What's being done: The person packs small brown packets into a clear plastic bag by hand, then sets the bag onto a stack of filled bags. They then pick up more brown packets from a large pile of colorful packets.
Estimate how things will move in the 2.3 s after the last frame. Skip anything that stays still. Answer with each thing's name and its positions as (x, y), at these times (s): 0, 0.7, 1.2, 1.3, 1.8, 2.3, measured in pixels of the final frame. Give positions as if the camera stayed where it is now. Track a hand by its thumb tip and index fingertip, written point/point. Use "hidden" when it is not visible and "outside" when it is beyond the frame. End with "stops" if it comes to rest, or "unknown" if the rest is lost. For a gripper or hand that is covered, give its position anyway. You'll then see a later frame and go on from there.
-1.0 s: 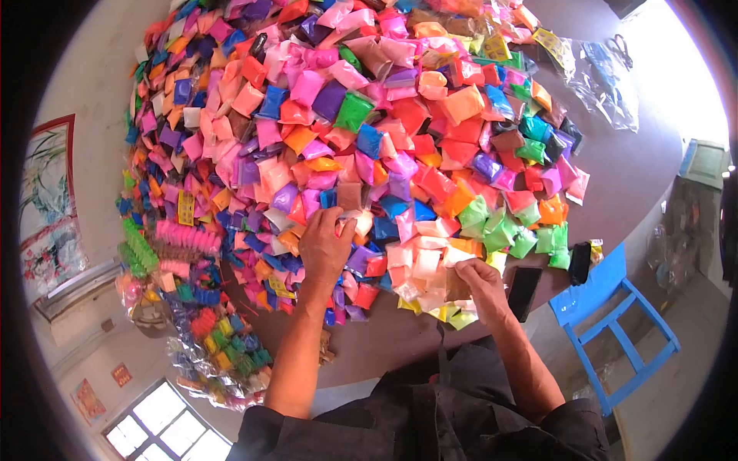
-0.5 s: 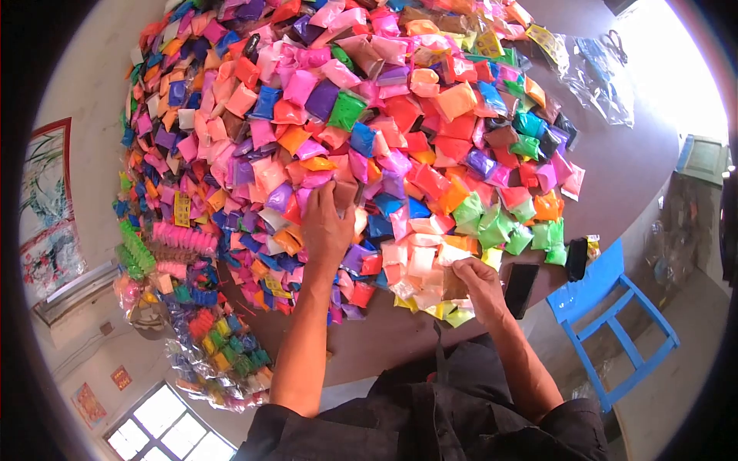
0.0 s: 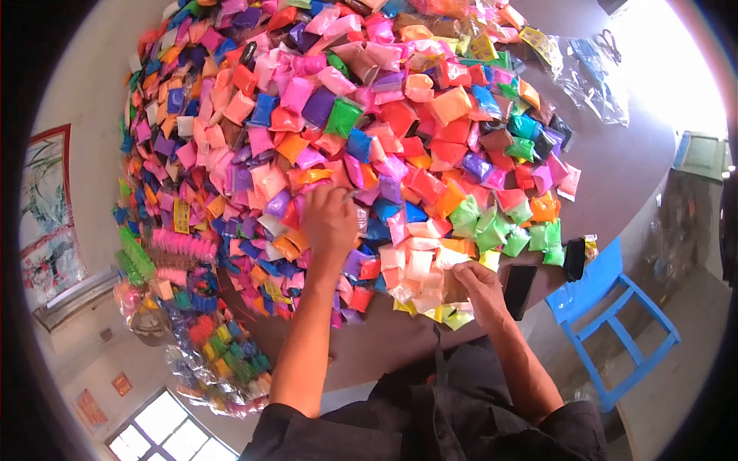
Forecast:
small tan-brown packet: (455, 286) (445, 292) (413, 328) (398, 348) (348, 396) (307, 365)
small brown packet: (346, 223) (353, 254) hidden hidden hidden hidden
left hand: (347, 196)/(341, 189) (337, 246)/(341, 252) (381, 328)/(373, 308) (388, 355)/(384, 340) (345, 395)/(349, 392) (315, 371)/(323, 372)
right hand: (458, 266)/(451, 272) (455, 270)/(442, 273) (427, 309)/(411, 310) (409, 329)/(394, 330) (343, 389)/(344, 389) (379, 386)/(382, 381)

